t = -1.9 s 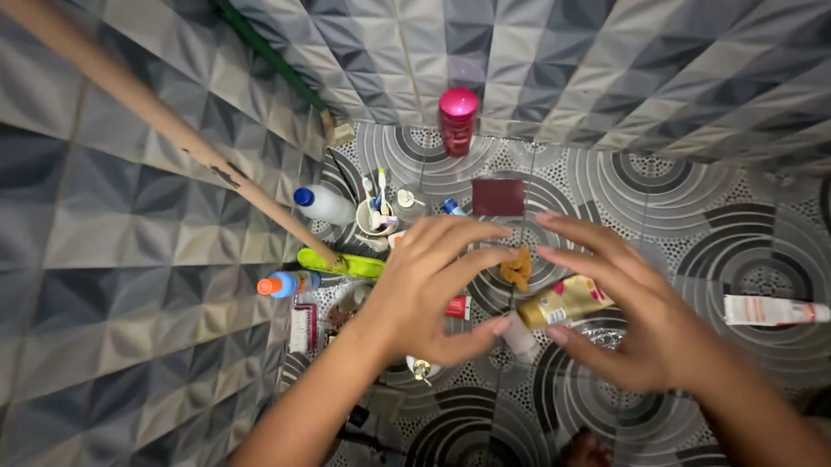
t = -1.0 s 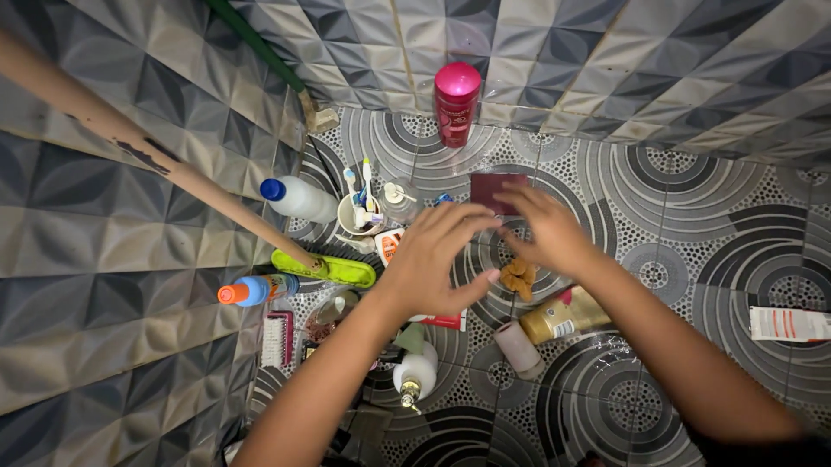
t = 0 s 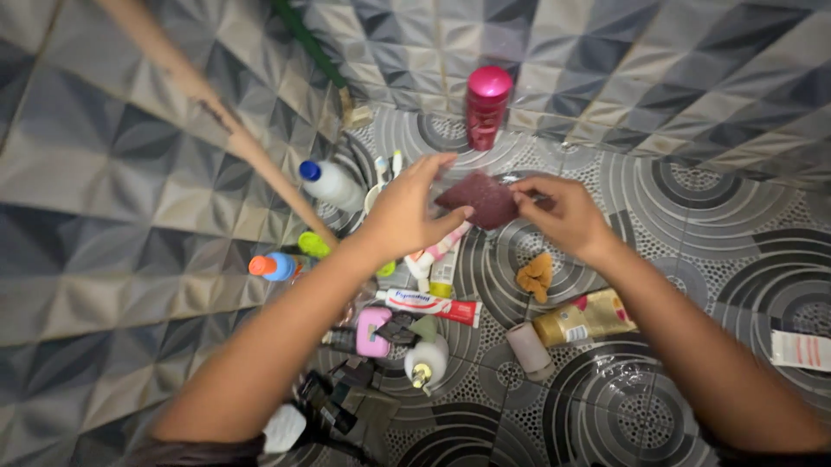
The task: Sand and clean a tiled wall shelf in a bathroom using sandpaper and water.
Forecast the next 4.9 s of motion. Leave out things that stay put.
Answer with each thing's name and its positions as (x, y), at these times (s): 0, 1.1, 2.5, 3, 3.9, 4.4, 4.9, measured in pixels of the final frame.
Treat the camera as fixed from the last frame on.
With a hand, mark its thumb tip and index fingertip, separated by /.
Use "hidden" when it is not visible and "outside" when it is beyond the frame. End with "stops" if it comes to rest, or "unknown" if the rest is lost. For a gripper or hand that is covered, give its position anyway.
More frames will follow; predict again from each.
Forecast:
maroon sanding pad: (480, 200) (803, 8) (615, 168) (585, 158) (540, 155) (523, 174) (524, 176)
white pump bottle with gold top: (426, 362) (426, 362) (525, 283) (694, 225) (615, 205) (589, 206) (627, 193)
left hand: (468, 213)/(453, 157) (591, 73)/(604, 45) (504, 165)/(528, 156) (479, 149)/(511, 136) (479, 159)/(509, 147) (466, 158)/(505, 151) (457, 159)/(509, 147)
right hand: (519, 197)/(513, 189) (469, 366)/(415, 354) (509, 313)/(534, 225) (602, 250)/(752, 109) (572, 242)/(586, 110) (555, 252)/(518, 96) (578, 245)/(552, 79)

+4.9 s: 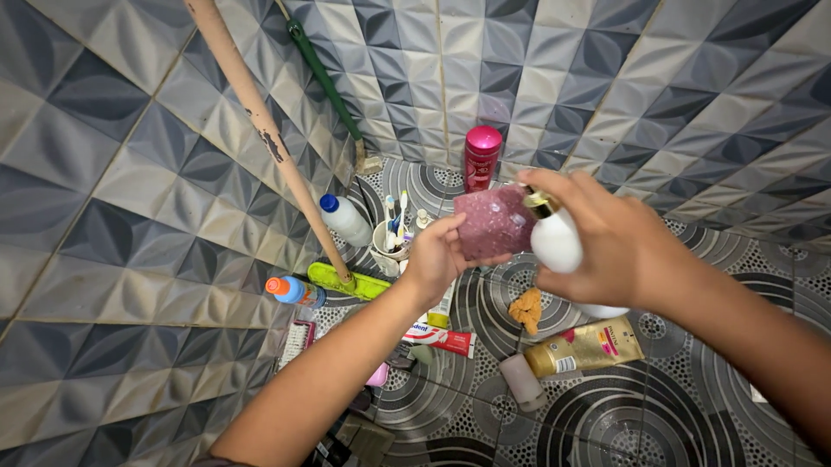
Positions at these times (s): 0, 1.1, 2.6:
maroon sanding pad: (495, 222) (510, 186) outside
white pump bottle with gold top: (556, 240) (482, 409) outside
left hand: (460, 212)/(498, 209) (450, 194)/(493, 182) outside
right hand: (536, 278)/(522, 170) (481, 447)/(469, 387) outside

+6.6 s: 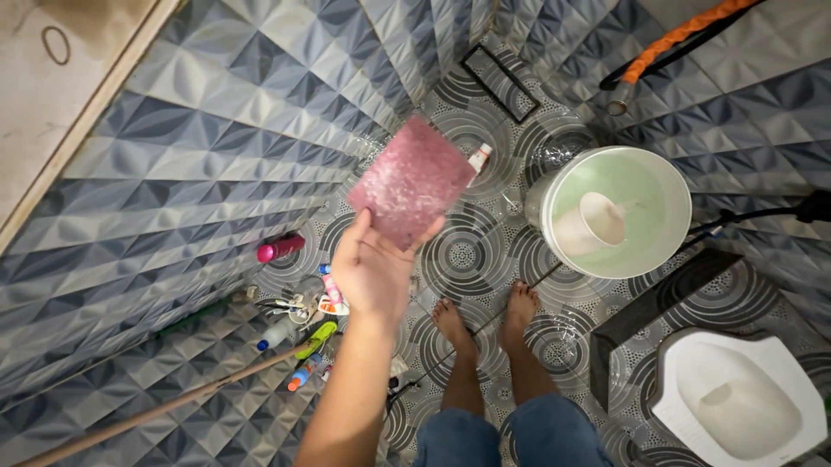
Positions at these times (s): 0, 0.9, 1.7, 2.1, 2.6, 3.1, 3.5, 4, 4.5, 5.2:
maroon sanding pad: (412, 183) (330, 192) (66, 317) outside (2, 255) (102, 155) (126, 70) (221, 23) outside outside
brown rubber band: (56, 45) (56, 45) (56, 45) (56, 45) (56, 45) (56, 45) (56, 45) (56, 45) (56, 45) outside
left hand: (363, 212)/(393, 177) (279, 223)/(318, 193) (54, 355)/(59, 339) (2, 355)/(18, 306) outside/(3, 253) (79, 214)/(98, 160) (90, 146)/(105, 86) (80, 98)/(132, 52) outside outside

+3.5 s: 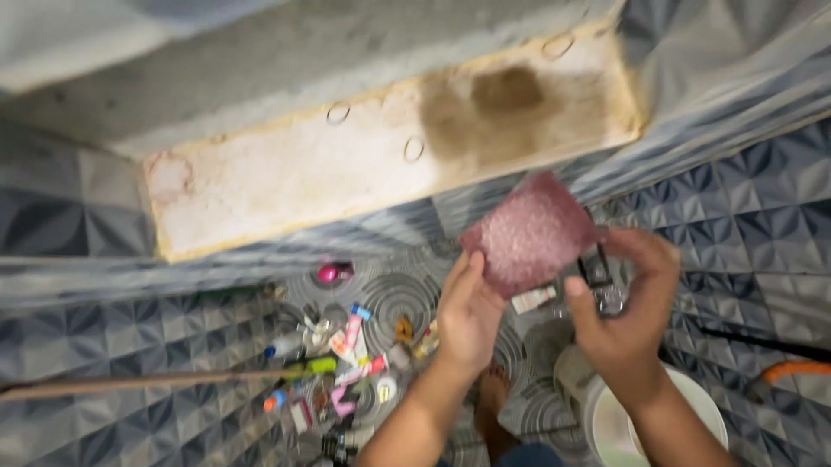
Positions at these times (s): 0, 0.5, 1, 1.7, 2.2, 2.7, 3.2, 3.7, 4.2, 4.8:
maroon sanding pad: (530, 235) (572, 222) (605, 116) (447, 45) (409, 79) (390, 114) (425, 127) (551, 59) (552, 36) (537, 97)
brown rubber band: (414, 149) (414, 149) (414, 149) (379, 104) (298, 85) (283, 82) (287, 79) stops
orange-brown rubber band: (558, 47) (558, 47) (558, 47) (558, 47) (558, 47) (467, 29) (345, 122) hidden hidden hidden
left hand: (475, 256)/(499, 226) (491, 231)/(513, 209) (369, 138)/(371, 109) (344, 121)/(352, 84) (288, 113)/(286, 78) (284, 112)/(277, 74) (308, 114)/(313, 77) (439, 127)/(448, 85) (423, 121)/(427, 81) (401, 89)/(406, 58)
right hand: (552, 288)/(578, 246) (580, 242)/(569, 230) (609, 118)/(624, 79) (465, 85)/(462, 35) (427, 117)/(423, 69) (405, 139)/(405, 99) (424, 176)/(417, 117) (540, 93)/(557, 42) (550, 82)/(555, 24) (533, 125)/(534, 71)

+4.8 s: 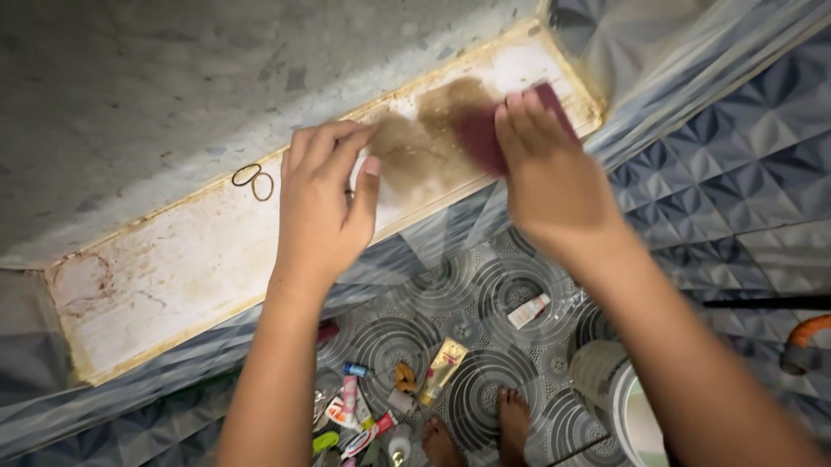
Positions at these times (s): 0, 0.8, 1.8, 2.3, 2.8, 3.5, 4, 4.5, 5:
maroon sanding pad: (517, 130) (506, 148) (494, 112) (497, 134) (494, 129) (452, 87) (426, 139) (503, 132) (492, 114)
left hand: (374, 161)/(371, 127) (375, 154)/(368, 126) (367, 148)/(369, 121) (355, 141)/(360, 113) (356, 136)/(359, 102) (369, 138)/(357, 103) (328, 126)/(347, 102) (332, 126)/(355, 109) (344, 128)/(362, 112)
right hand: (519, 159)/(507, 104) (512, 188)/(498, 124) (490, 157)/(484, 95) (498, 176)/(483, 105) (483, 172)/(481, 100) (434, 122)/(443, 83) (418, 168)/(414, 112) (485, 136)/(495, 94) (480, 132)/(490, 102)

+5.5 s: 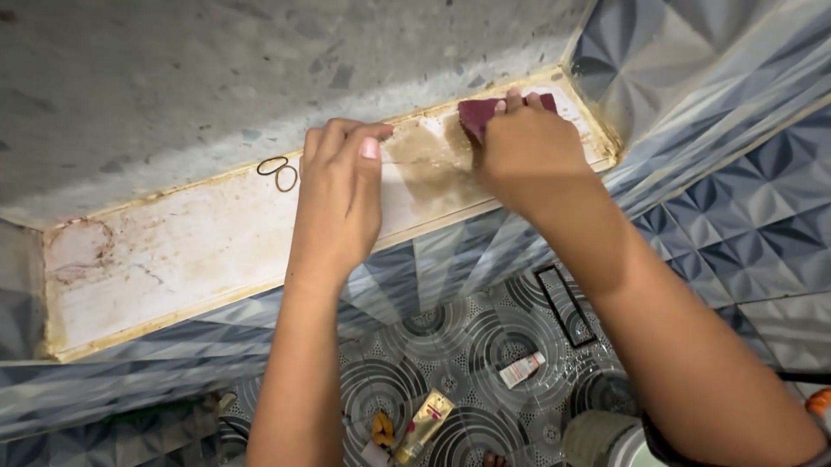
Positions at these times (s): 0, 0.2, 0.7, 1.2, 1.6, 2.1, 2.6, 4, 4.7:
maroon sanding pad: (506, 119) (520, 165) (512, 132) (503, 177) (442, 146) (520, 110) (503, 92) (511, 103) (505, 152)
orange-brown rubber band: hidden hidden hidden hidden (304, 195) (280, 190) (274, 186) (254, 180) (254, 180)
left hand: (372, 140)/(389, 131) (367, 139)/(385, 129) (372, 143)/(386, 131) (377, 152)/(388, 138) (317, 208)/(314, 184) (281, 200)/(281, 187) (280, 194)/(272, 181) (278, 195)/(251, 170) (285, 189)/(247, 163)
right hand: (489, 146)/(507, 119) (513, 172)/(520, 138) (495, 159)/(510, 126) (494, 209)/(509, 158) (416, 174)/(421, 129) (507, 143)/(504, 105) (497, 133)/(483, 100) (487, 126)/(497, 93) (468, 192)/(507, 125)

